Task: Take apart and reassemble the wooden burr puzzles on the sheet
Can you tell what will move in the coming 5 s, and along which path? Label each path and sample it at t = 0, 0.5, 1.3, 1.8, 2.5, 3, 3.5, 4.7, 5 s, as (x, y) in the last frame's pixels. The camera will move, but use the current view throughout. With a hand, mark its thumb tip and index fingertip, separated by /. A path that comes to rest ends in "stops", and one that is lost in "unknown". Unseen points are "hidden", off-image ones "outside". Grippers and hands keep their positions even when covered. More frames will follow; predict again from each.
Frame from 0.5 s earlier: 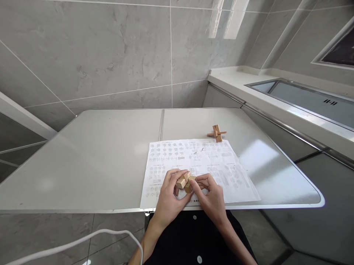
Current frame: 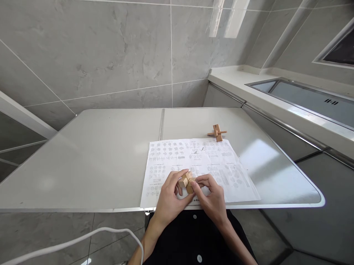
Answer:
light wooden six-piece burr puzzle: (187, 182) (186, 182) (187, 187) (190, 191) (189, 191) (223, 151) (227, 148) stops
left hand: (195, 190)/(190, 171) (195, 191)/(188, 171) (198, 204)/(191, 175) (201, 209)/(195, 177) (200, 206)/(193, 176) (194, 191)/(193, 181) (191, 188)/(192, 182) (189, 187)/(192, 183) (187, 187)/(190, 185)
right hand: (192, 181)/(194, 183) (200, 177)/(195, 181) (194, 182)/(192, 192) (196, 184)/(201, 200) (197, 182)/(201, 200) (229, 150)/(230, 164) (232, 149)/(231, 158) (226, 152)/(225, 163) (216, 163)/(221, 174)

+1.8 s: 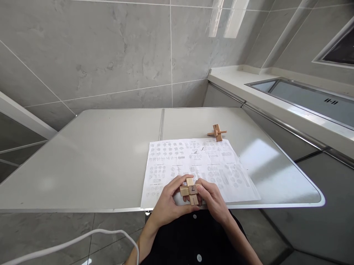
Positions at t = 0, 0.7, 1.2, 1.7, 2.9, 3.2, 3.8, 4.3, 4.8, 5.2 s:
light wooden six-piece burr puzzle: (190, 191) (189, 191) (223, 151) (227, 148) stops
left hand: (201, 209)/(195, 177) (200, 206)/(193, 176) (194, 191)/(193, 181) (191, 188)/(192, 183) (189, 187)/(192, 183) (187, 187)/(190, 185) (156, 174)/(156, 174) (158, 175)/(157, 176) stops
right hand: (196, 184)/(201, 200) (197, 182)/(202, 200) (229, 149)/(230, 164) (232, 149)/(231, 158) (226, 152)/(225, 163) (216, 163)/(221, 174) (213, 172)/(217, 183) stops

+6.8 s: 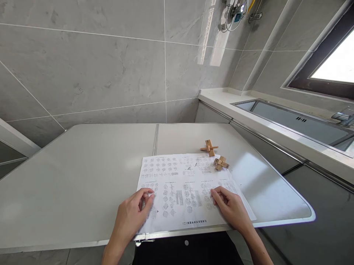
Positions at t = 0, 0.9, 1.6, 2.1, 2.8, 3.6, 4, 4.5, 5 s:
brown wooden slat cross puzzle: (210, 148) (210, 148) (209, 146) (206, 146) (183, 165) (179, 168) (179, 170) stops
left hand: (153, 196)/(152, 196) (153, 195)/(152, 197) (165, 175)/(166, 173) (171, 161)/(172, 161) (183, 179)/(178, 150) (186, 181)/(179, 159) (186, 182)/(179, 161) (186, 185)/(180, 162) (187, 187)/(179, 162)
right hand: (211, 190)/(215, 203) (211, 190)/(216, 202) (208, 144)/(204, 149) (202, 144)/(204, 150) (189, 170)/(197, 175) (185, 165)/(184, 166) stops

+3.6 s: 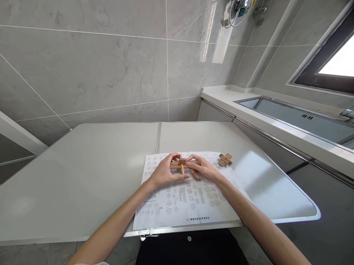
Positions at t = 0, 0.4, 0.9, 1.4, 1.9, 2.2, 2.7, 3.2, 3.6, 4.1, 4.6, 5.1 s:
brown wooden notched slat: hidden hidden hidden hidden hidden (182, 163) (185, 153) (187, 163) (185, 165) (184, 166) hidden hidden
right hand: (187, 162)/(187, 164) (187, 165)/(188, 166) (186, 166)/(188, 168) (186, 164)/(187, 166) (188, 163)/(188, 164) (190, 160)/(189, 162) (192, 154)/(191, 156) (188, 158)/(189, 161) (185, 162)/(186, 164) (187, 164)/(184, 160) (183, 170)/(179, 160) (182, 171)/(177, 162)

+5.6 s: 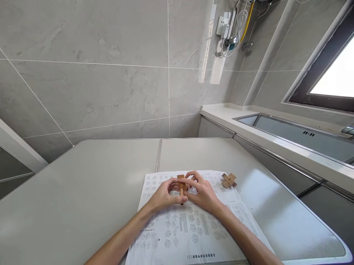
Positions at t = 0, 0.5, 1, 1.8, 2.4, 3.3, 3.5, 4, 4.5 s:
brown wooden slat cross puzzle: (182, 187) (182, 187) (183, 183) (180, 185) (183, 188) (182, 195) (180, 196) (176, 192) (161, 180)
brown wooden slotted slat: hidden hidden hidden (187, 185) (185, 171) (185, 182) (181, 185) (177, 183) hidden
left hand: (187, 199)/(187, 185) (188, 202)/(186, 184) (182, 185)/(186, 185) (182, 181)/(185, 186) (181, 188)/(182, 189) (182, 196)/(181, 184) (184, 210)/(183, 180) (180, 202)/(177, 186) (165, 184)/(159, 179)
right hand: (185, 191)/(178, 183) (185, 187)/(179, 183) (187, 186)/(178, 183) (181, 190)/(179, 188) (191, 173)/(188, 177) (187, 179)/(182, 181) (186, 181)/(179, 182) (186, 182)/(181, 179) (186, 183)/(181, 180)

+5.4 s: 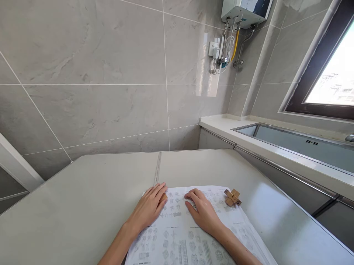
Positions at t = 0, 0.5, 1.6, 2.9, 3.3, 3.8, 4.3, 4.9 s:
light wooden six-piece burr puzzle: (232, 197) (232, 197) (233, 197) (188, 210) (180, 199) (183, 201) (181, 207) (183, 208)
brown wooden slat cross puzzle: (164, 198) (162, 197) (152, 200) stops
left hand: (165, 199)/(169, 188) (164, 198)/(166, 189) (177, 209)/(183, 189) (194, 229)/(189, 197) (185, 211)/(180, 190) (189, 222)/(180, 187) (187, 223)/(186, 196) (191, 226)/(185, 198)
right hand: (189, 201)/(184, 200) (197, 184)/(196, 196) (224, 184)/(221, 189) (189, 216)/(185, 216) (185, 202)/(187, 208) (185, 208)/(184, 216) (184, 217)/(187, 226) (187, 216)/(188, 217)

